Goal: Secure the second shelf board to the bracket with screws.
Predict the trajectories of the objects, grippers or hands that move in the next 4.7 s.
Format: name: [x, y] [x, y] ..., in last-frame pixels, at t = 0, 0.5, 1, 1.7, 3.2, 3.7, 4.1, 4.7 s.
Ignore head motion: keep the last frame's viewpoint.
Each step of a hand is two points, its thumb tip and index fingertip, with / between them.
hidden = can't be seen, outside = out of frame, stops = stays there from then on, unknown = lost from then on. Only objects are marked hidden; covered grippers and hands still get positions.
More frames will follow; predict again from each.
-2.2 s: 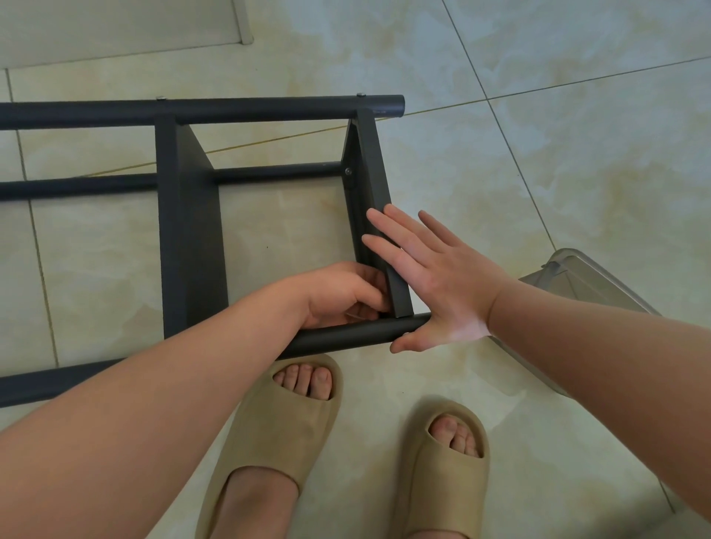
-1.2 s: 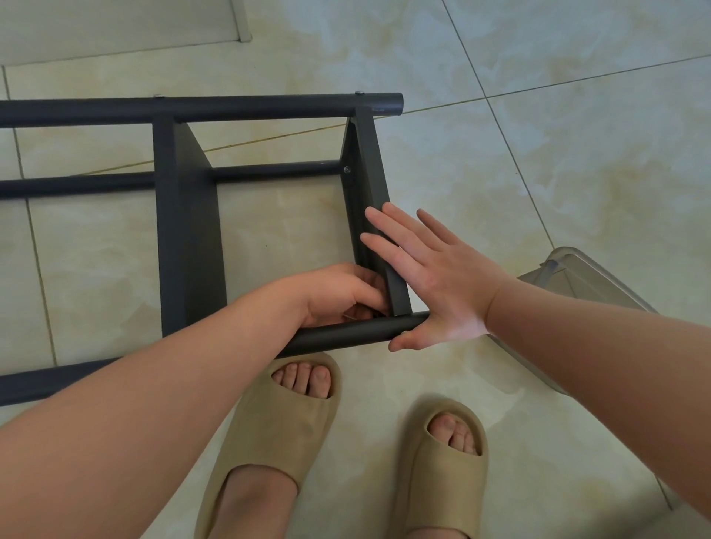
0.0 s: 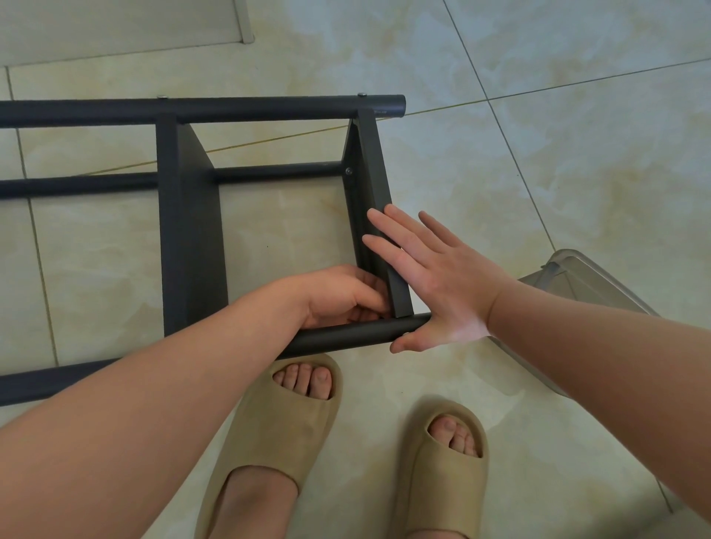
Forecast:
black shelf rack: [191, 230] [190, 230] [192, 230] [190, 229] [191, 228] [201, 243] [192, 241] [204, 288]
left hand: [386, 313]/[394, 311] [388, 315]/[397, 319] [384, 315]/[394, 313] [387, 314]/[393, 316] [381, 316]/[397, 310] [339, 349]/[285, 367] [309, 291]/[290, 275] [313, 180]/[308, 155]
right hand: [386, 347]/[369, 231] [386, 346]/[370, 232] [385, 347]/[369, 231] [386, 346]/[370, 232] [386, 346]/[369, 232] [388, 342]/[373, 236] [444, 296]/[433, 188] [416, 174]/[482, 58]

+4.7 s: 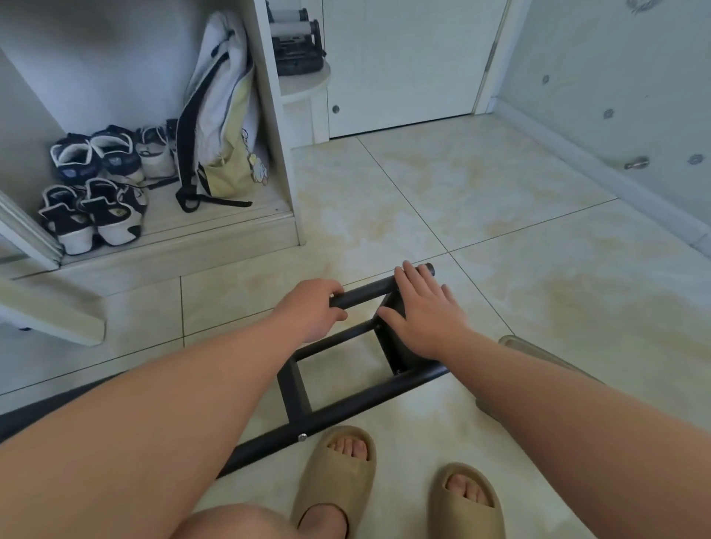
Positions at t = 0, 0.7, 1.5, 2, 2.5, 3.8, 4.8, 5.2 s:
black shelf rack: [283, 383] [284, 360] [266, 357] [266, 357] [266, 357] [280, 358] stops
small silver screw: hidden hidden hidden hidden hidden [450, 323] [435, 342] [428, 349]
left hand: [344, 310]/[342, 302] [341, 278]/[333, 267] [519, 421]/[525, 387] [511, 407]/[512, 404] [507, 408]/[518, 392] [416, 311]/[410, 333] [423, 322]/[415, 342] [420, 328]/[415, 346]
right hand: [379, 304]/[398, 263] [385, 290]/[397, 255] [555, 393]/[560, 369] [564, 427]/[554, 426] [565, 415]/[556, 415] [462, 330]/[466, 329] [447, 349]/[450, 350] [433, 356]/[439, 359]

